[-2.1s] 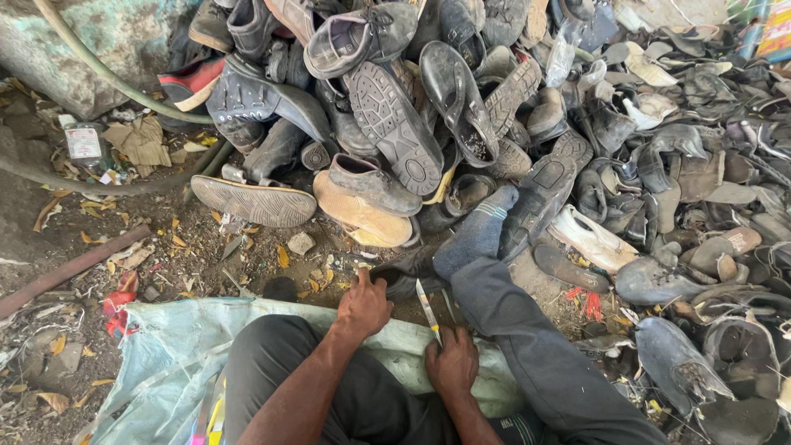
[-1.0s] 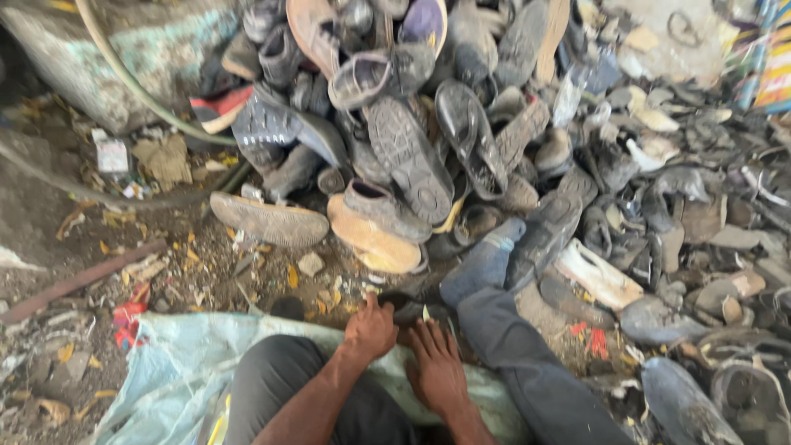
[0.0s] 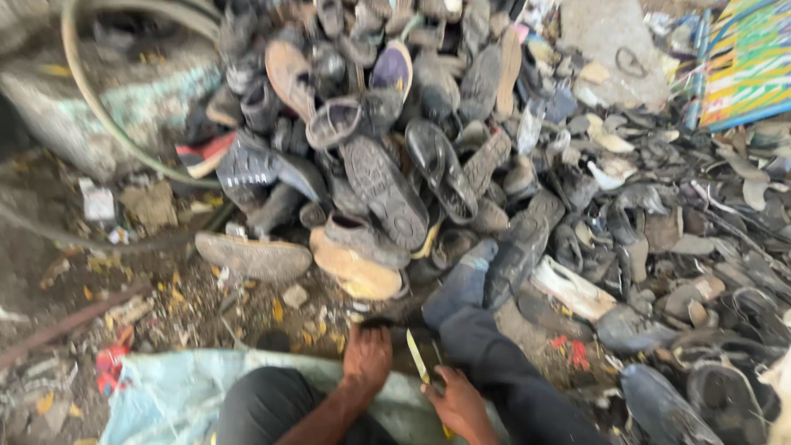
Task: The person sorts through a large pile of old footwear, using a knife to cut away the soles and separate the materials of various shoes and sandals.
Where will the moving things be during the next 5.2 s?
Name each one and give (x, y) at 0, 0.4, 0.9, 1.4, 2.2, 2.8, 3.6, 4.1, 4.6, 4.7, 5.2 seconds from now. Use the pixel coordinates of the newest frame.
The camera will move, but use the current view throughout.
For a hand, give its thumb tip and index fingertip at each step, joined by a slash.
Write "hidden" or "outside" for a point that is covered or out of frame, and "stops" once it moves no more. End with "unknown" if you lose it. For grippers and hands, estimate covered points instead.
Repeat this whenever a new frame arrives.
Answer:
yellow-handled knife: (423, 373) (429, 387) (411, 364) (404, 345) (428, 360) (423, 364) (402, 408) (422, 432) (409, 438) (402, 438) outside
black shoe with brown sole: (398, 336) (399, 341) (402, 341) (406, 336) (405, 340) (408, 342) (413, 349) (429, 370) (434, 375) (434, 377) (437, 384)
left hand: (384, 347)/(381, 328) (387, 356)/(386, 352) (390, 363)/(391, 358) (393, 362)/(393, 362) (396, 363)/(396, 354) (394, 358)/(394, 351) (407, 363)/(403, 353) (429, 380)/(428, 375) (429, 388)/(428, 384) (430, 384)/(431, 380) (408, 414)/(428, 396)
right hand: (429, 391)/(441, 373) (437, 411)/(447, 401) (432, 397)/(437, 380) (420, 378)/(421, 369) (438, 407)/(440, 391) (421, 401)/(426, 394) (393, 436)/(388, 440) outside (406, 417)/(392, 420) (401, 418)/(388, 418) outside

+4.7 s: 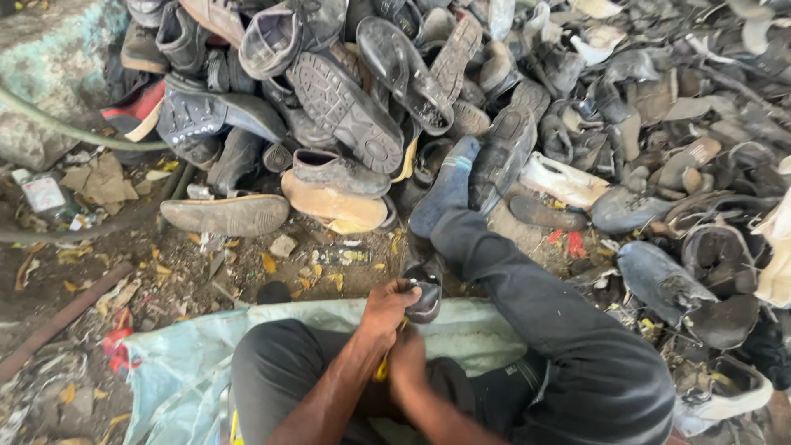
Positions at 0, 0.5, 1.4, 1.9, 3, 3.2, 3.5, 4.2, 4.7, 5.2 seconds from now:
yellow-handled knife: (389, 352) (393, 382) (441, 331) (427, 302) (404, 303) (395, 285) (389, 301) (409, 296) (392, 318) (375, 341)
black shoe with brown sole: (421, 284) (424, 291) (346, 281) (351, 274) (346, 275) (344, 273) (344, 277) (365, 277) (365, 274) (362, 264)
left hand: (419, 292)/(420, 288) (401, 324)/(417, 304) (402, 264)/(404, 255) (405, 254)/(402, 246) (393, 247)/(392, 242) (390, 247)/(390, 243) (382, 243)/(381, 233) (400, 260)/(386, 268) (389, 250)/(378, 267) (369, 235)/(371, 249)
right hand: (398, 327)/(386, 330) (394, 399)/(391, 397) (440, 342)/(431, 333) (431, 310)/(426, 304) (407, 306)/(401, 309) (400, 296)/(393, 301) (392, 310)/(390, 316) (408, 299)/(402, 303) (395, 327)/(395, 327) (378, 357)/(371, 359)

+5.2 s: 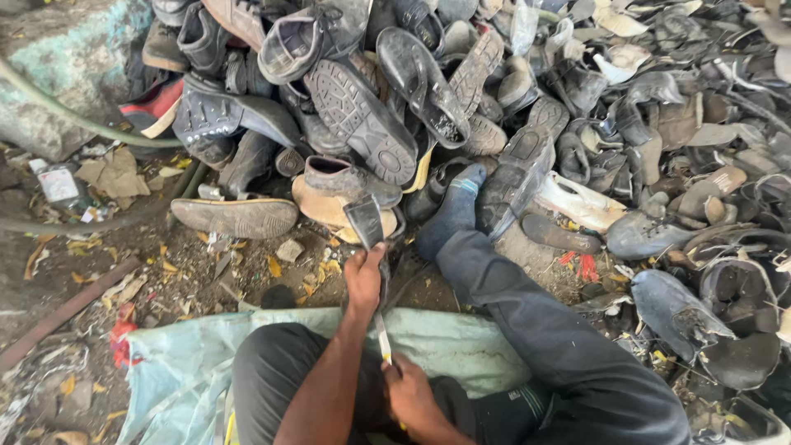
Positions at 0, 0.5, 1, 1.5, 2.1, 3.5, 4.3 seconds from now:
yellow-handled knife: (386, 354) (410, 338) (399, 401) (425, 358) (439, 339) (429, 276) (416, 301)
black shoe with brown sole: (377, 274) (409, 285) (422, 310) (422, 313) (410, 314) (397, 303) (395, 304)
left hand: (386, 246)/(387, 260) (423, 306)/(399, 311) (435, 287)/(422, 311) (429, 292)/(420, 315) (408, 285)/(406, 295) (404, 256)/(393, 255) (388, 254)/(383, 256)
right hand: (388, 371)/(381, 372) (409, 344)/(402, 348) (397, 416)/(394, 416) (416, 366)/(413, 366) (428, 350)/(432, 345) (427, 285)/(429, 274) (415, 313)/(413, 302)

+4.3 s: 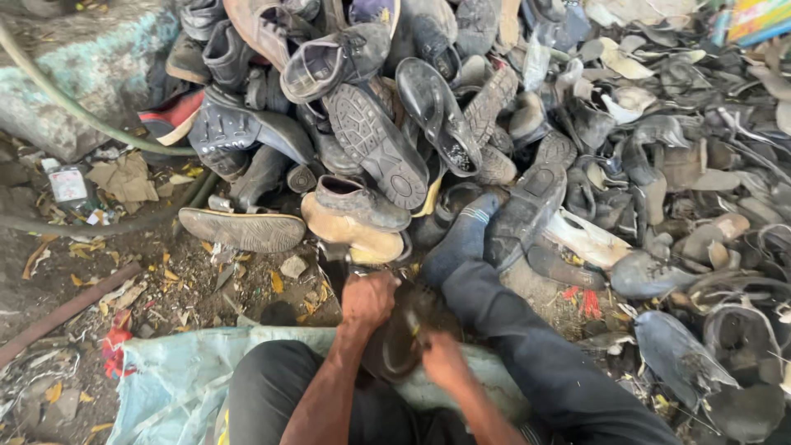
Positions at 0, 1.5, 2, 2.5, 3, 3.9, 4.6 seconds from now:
yellow-handled knife: (414, 326) (406, 328) (424, 357) (386, 321) (473, 361) (778, 365) (542, 318)
black shoe with brown sole: (398, 331) (401, 326) (401, 326) (397, 302) (400, 320) (396, 312) (175, 358)
black leather shoe upper: hidden (320, 300) (341, 302) (284, 308) (184, 289) hidden hidden
left hand: (391, 277)/(385, 278) (346, 271)/(339, 265) (348, 267)/(344, 263) (341, 296)/(332, 291) (126, 286)/(142, 296) (388, 308)/(368, 312) (177, 415)/(170, 393)
right hand: (412, 339)/(411, 327) (410, 344)/(401, 328) (424, 367)/(416, 343) (384, 333)/(380, 320) (484, 387)/(474, 357) (788, 325)/(765, 317) (519, 334)/(526, 316)

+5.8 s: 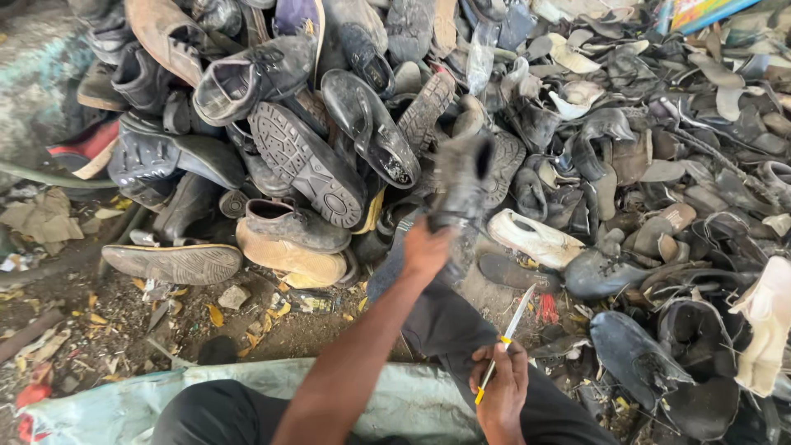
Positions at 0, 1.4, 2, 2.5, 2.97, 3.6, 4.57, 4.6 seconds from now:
yellow-handled knife: (506, 340) (384, 380) (356, 343) (356, 351) (353, 348) (351, 378) (305, 393) (305, 391)
dusty black shoe: (460, 198) (325, 342) (314, 343) (313, 351) stops
left hand: (447, 240)/(434, 224) (342, 338)/(338, 329) (335, 347)/(337, 346) (338, 341)/(332, 342) (336, 339)/(333, 334) (338, 332)/(333, 326) (332, 319)/(329, 315) (332, 319)/(329, 315)
right hand: (503, 350)/(499, 347) (389, 399)/(397, 382) (365, 374)/(368, 346) (365, 376)/(369, 347) (358, 365)/(362, 343) (349, 387)/(346, 391) (306, 401)/(306, 403) (305, 394)/(305, 396)

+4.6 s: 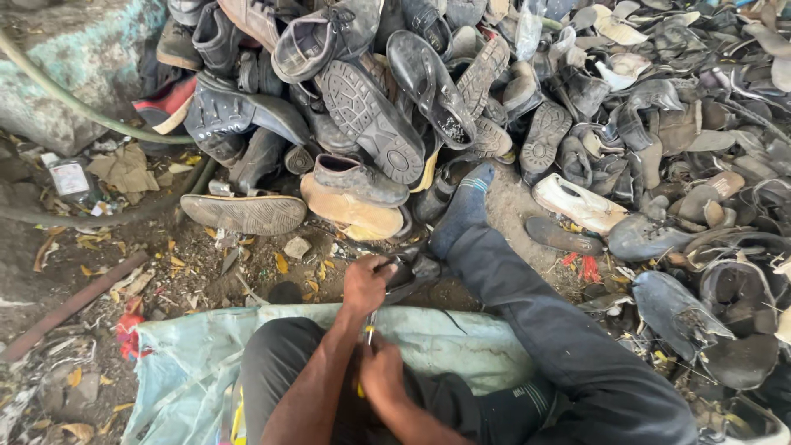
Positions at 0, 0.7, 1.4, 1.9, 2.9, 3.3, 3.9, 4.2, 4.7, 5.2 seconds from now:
yellow-handled knife: (368, 331) (426, 301) (447, 245) (695, 232) (487, 311) (457, 340) (436, 367) (439, 358) (450, 371) (460, 384)
dusty black shoe: (408, 272) (392, 282) (388, 280) (398, 278) (418, 284) (418, 301) (439, 301) (445, 306) (447, 308) (452, 317)
grey insole: hidden hidden (415, 263) (535, 211) (738, 266) stops
left hand: (394, 265)/(390, 262) (375, 299)/(367, 292) (368, 295)/(362, 294) (361, 296)/(377, 279) (417, 314)/(415, 312) (418, 321)/(415, 307) (440, 310)/(434, 307) (446, 305)/(447, 301) (445, 299)/(446, 293) (424, 337)/(433, 330)
right hand: (369, 333)/(367, 337) (407, 321)/(422, 312) (416, 265)/(431, 268) (598, 215)/(637, 214) (480, 338)/(480, 328) (458, 362)/(455, 358) (433, 392)/(437, 369) (432, 375)/(436, 359) (416, 370)/(417, 366) (447, 400)/(449, 386)

